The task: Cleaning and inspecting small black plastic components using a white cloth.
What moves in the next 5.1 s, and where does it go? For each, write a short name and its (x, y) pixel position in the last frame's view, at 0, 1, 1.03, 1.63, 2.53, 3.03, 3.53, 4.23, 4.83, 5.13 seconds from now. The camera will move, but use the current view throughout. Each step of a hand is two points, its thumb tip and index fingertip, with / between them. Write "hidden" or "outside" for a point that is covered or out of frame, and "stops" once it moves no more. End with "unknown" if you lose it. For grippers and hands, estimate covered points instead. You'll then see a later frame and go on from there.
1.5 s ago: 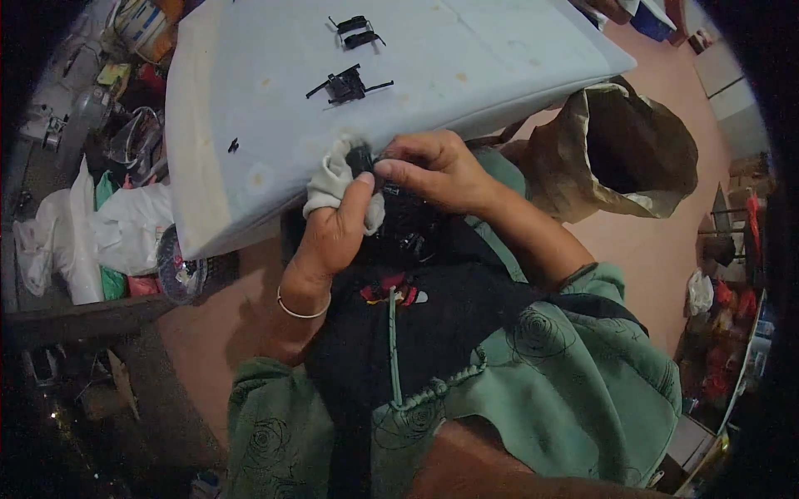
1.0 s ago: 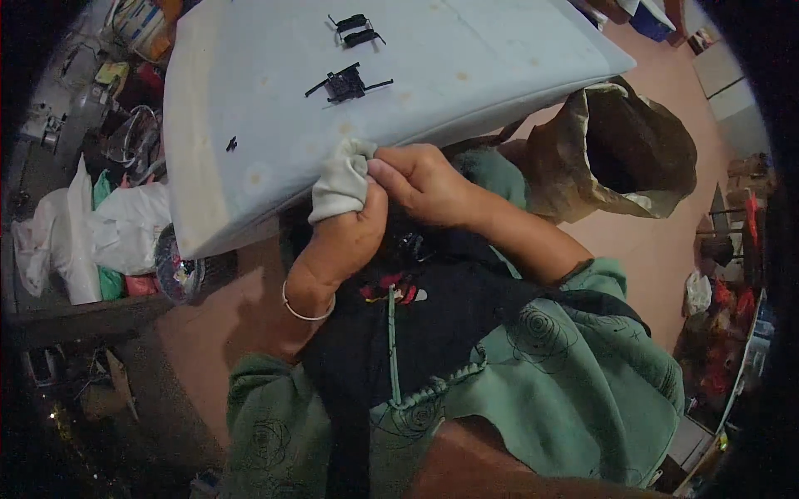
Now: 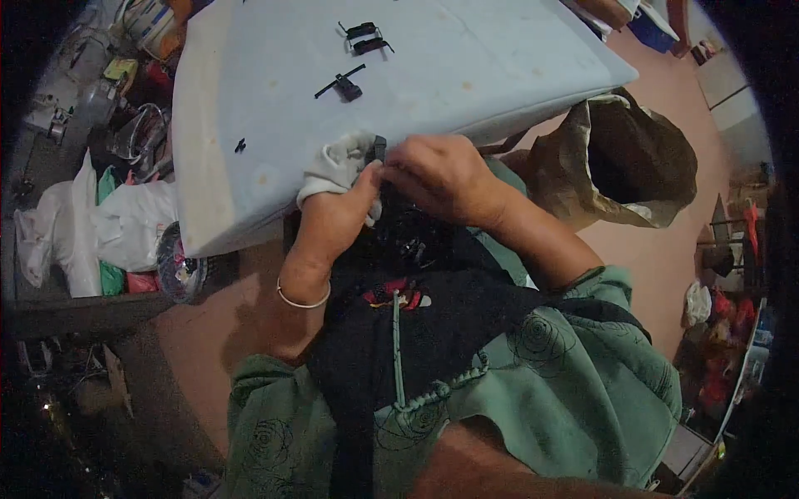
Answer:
white cloth: (335, 171) (350, 198) (349, 196) (324, 178) (349, 190) (337, 199) (297, 187) (326, 182) (333, 190) (341, 199)
black plastic component: (377, 150) hidden hidden (356, 159) hidden hidden hidden hidden hidden hidden
black plastic component: (347, 89) (347, 89) (347, 89) (347, 89) (347, 89) (347, 89) (355, 135) (373, 189) (368, 166) (360, 165)
left hand: (376, 163)/(371, 145) (381, 177)/(378, 172) (379, 178)/(377, 171) (367, 169)/(363, 159) (376, 189)/(378, 167) (375, 194)/(375, 171) (334, 167)/(340, 148) (364, 170)/(373, 159) (373, 177)/(373, 162) (372, 180)/(371, 166)
right hand: (390, 178)/(400, 160) (373, 169)/(373, 183) (374, 170)/(373, 184) (385, 175)/(384, 175) (378, 181)/(389, 192) (362, 122)/(381, 120) (378, 141)/(388, 123) (388, 201)/(375, 177) (375, 167)/(387, 180) (367, 170)/(370, 182)

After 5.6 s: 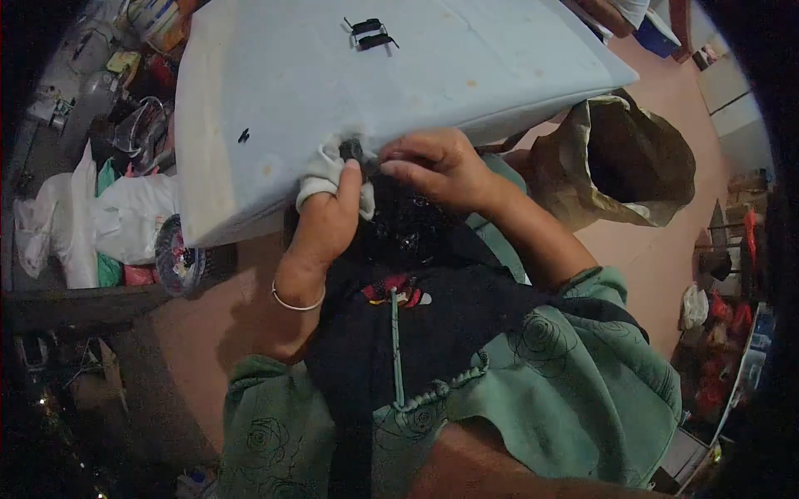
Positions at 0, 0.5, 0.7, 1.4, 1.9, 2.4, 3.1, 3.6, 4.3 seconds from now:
white cloth: (325, 173) (338, 181) (343, 180) (231, 139) (145, 233) (242, 61) outside (346, 19) (301, 53)
black plastic component: (352, 152) (368, 163) hidden hidden hidden hidden hidden hidden hidden
bunch of black plastic components: hidden hidden hidden outside outside outside outside (401, 17) (402, 42)
left hand: (349, 162)/(348, 145) (372, 176)/(371, 155) (372, 176)/(368, 151) (247, 131)/(247, 128) (157, 212)/(156, 216) (276, 51)/(271, 38) outside (373, 20)/(368, 12) (337, 50)/(337, 28)
right hand: (388, 172)/(384, 156) (375, 169)/(391, 174) (367, 167)/(375, 177) (401, 116)/(419, 124) (418, 118)/(430, 129) (428, 56)/(441, 63) (421, 98)/(433, 88) (426, 74)/(435, 76) (435, 86)/(446, 83)

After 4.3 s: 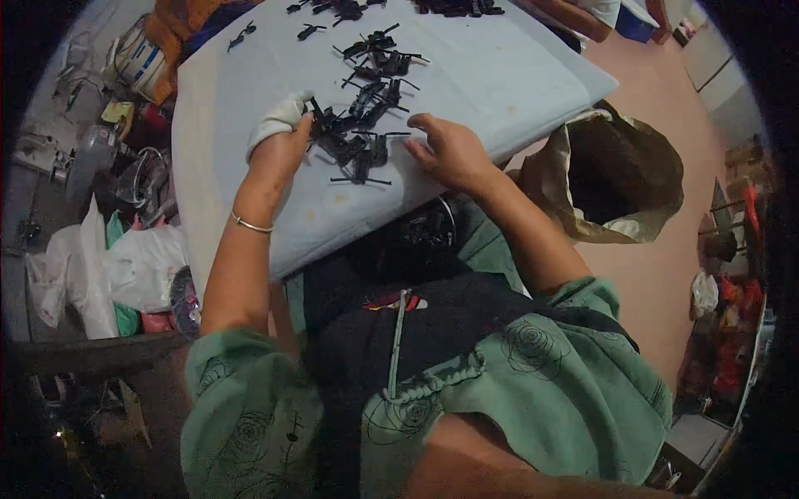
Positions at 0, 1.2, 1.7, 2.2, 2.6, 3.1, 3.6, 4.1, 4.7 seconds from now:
white cloth: (278, 120) (310, 207) (314, 206) (312, 213) (315, 217) (322, 219) (312, 211) (323, 212) (320, 219)
black plastic component: hidden (348, 184) (356, 186) (347, 198) (355, 197) (358, 188) (336, 196) (352, 210) (344, 216)
left hand: (312, 113)/(309, 89) (356, 199)/(350, 169) (360, 199)/(354, 169) (358, 209)/(356, 179) (356, 212)/(353, 182) (354, 209)/(352, 185) (342, 204)/(344, 185) (343, 213)/(354, 185) (361, 228)/(365, 198)
right hand: (408, 138)/(419, 132) (364, 195)/(377, 198) (368, 193)/(379, 202) (359, 197)/(376, 205) (356, 195)/(368, 203) (354, 199)/(357, 213) (380, 211)/(378, 202) (379, 228)/(386, 225) (368, 220)/(383, 219)

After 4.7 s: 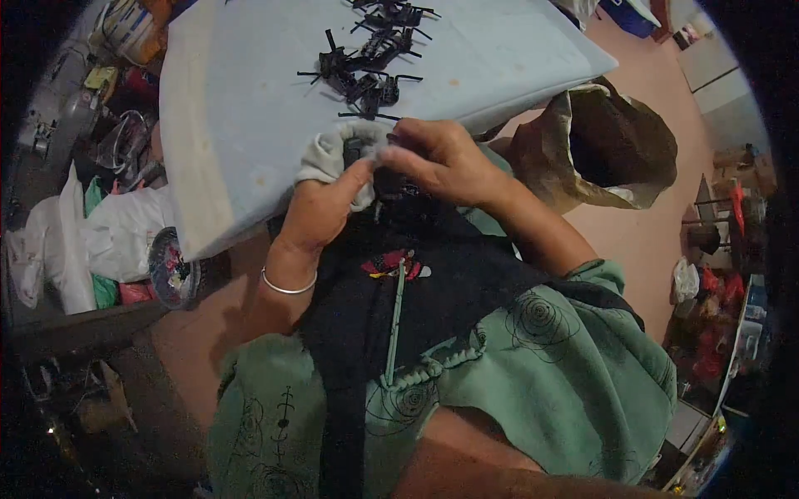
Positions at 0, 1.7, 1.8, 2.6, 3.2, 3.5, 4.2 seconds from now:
white cloth: (327, 153) (330, 141) (332, 143) (328, 155) (332, 155) (338, 160) (301, 148)
black plastic component: (370, 105) (371, 126) (377, 129) (362, 138) (362, 143) hidden hidden
black plastic component: (390, 90) (390, 90) (390, 90) (390, 90) (390, 90) (390, 90) (398, 109)
black plastic component: (358, 90) (358, 90) (358, 90) (358, 90) (358, 90) (358, 90) (352, 120)
left hand: (371, 165)/(377, 133) (369, 139)/(367, 120) (372, 143)/(371, 125) (368, 151)/(359, 125) (371, 158)/(379, 134) (369, 159)/(370, 135) (343, 138)/(338, 114)
right hand: (382, 153)/(395, 156) (387, 143)/(396, 143) (385, 139)/(396, 143) (377, 139)/(376, 153) (374, 145)/(386, 154) (368, 149)/(379, 164) (400, 125)/(413, 108)

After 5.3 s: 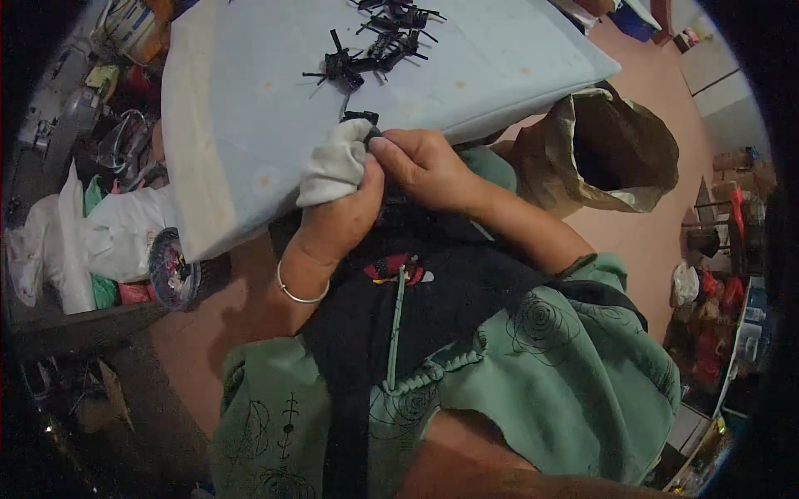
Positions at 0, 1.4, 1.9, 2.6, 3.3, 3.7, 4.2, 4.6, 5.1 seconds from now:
white cloth: (333, 167) (331, 158) (335, 166) (315, 178) (320, 153) (321, 166) (334, 176) (306, 153) (325, 154)
black plastic component: (373, 138) (357, 151) hidden hidden hidden hidden hidden hidden hidden
black plastic component: (361, 119) (361, 119) (361, 119) (361, 120) (365, 149) (364, 140) (364, 139) (332, 133) (351, 144)
left hand: (368, 153)/(367, 127) (363, 161)/(372, 136) (361, 165)/(364, 142) (355, 161)/(357, 145) (357, 154)/(361, 139) (364, 157)/(368, 139) (366, 162)/(363, 144) (338, 141)/(338, 122) (360, 157)/(364, 135)
right hand: (371, 149)/(378, 163) (376, 147)/(384, 149) (359, 160)/(364, 177) (371, 133)/(382, 113) (377, 157)/(378, 138) (369, 142)/(387, 145) (360, 149)/(363, 162) (379, 162)/(377, 155) (368, 152)/(380, 160)

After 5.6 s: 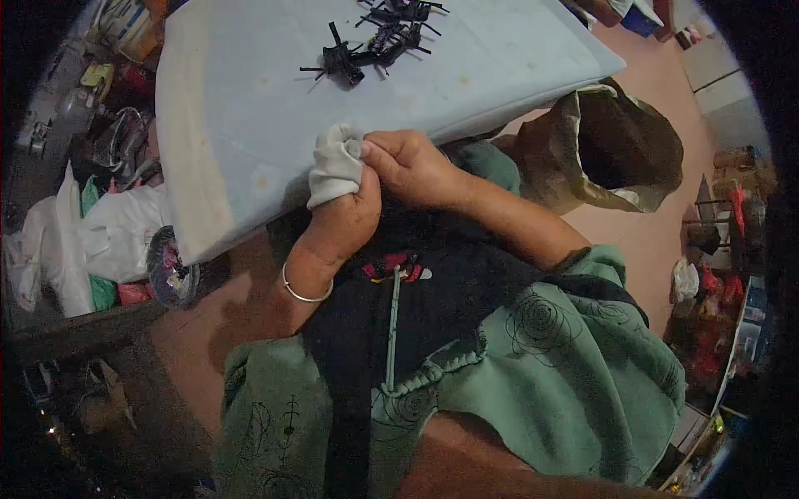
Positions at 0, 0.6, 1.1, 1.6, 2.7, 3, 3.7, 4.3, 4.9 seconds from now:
white cloth: (335, 167) (305, 166) (327, 155) (327, 158) (331, 175) (321, 161) (320, 162) (336, 178) (297, 150)
black plastic component: (348, 74) (358, 80) (387, 153) (367, 151) (368, 140) (353, 142) (352, 148) hidden hidden
black plastic component: hidden hidden (339, 102) (339, 102) (339, 102) (339, 102) (339, 102) (339, 102) (332, 127)
left hand: (362, 160)/(355, 130) (338, 152)/(342, 136) (367, 159)/(372, 132) (367, 157)/(368, 136) (364, 155)/(363, 135) (362, 150)/(354, 132) (357, 155)/(365, 129) (367, 171)/(366, 150) (337, 133)/(325, 115)
right hand: (358, 148)/(366, 164) (362, 96)/(378, 79) (397, 167)/(393, 142) (371, 139)/(385, 131) (367, 150)/(369, 168) (375, 148)/(372, 158) (369, 154)/(384, 167) (375, 155)/(383, 167) (375, 160)/(366, 147)

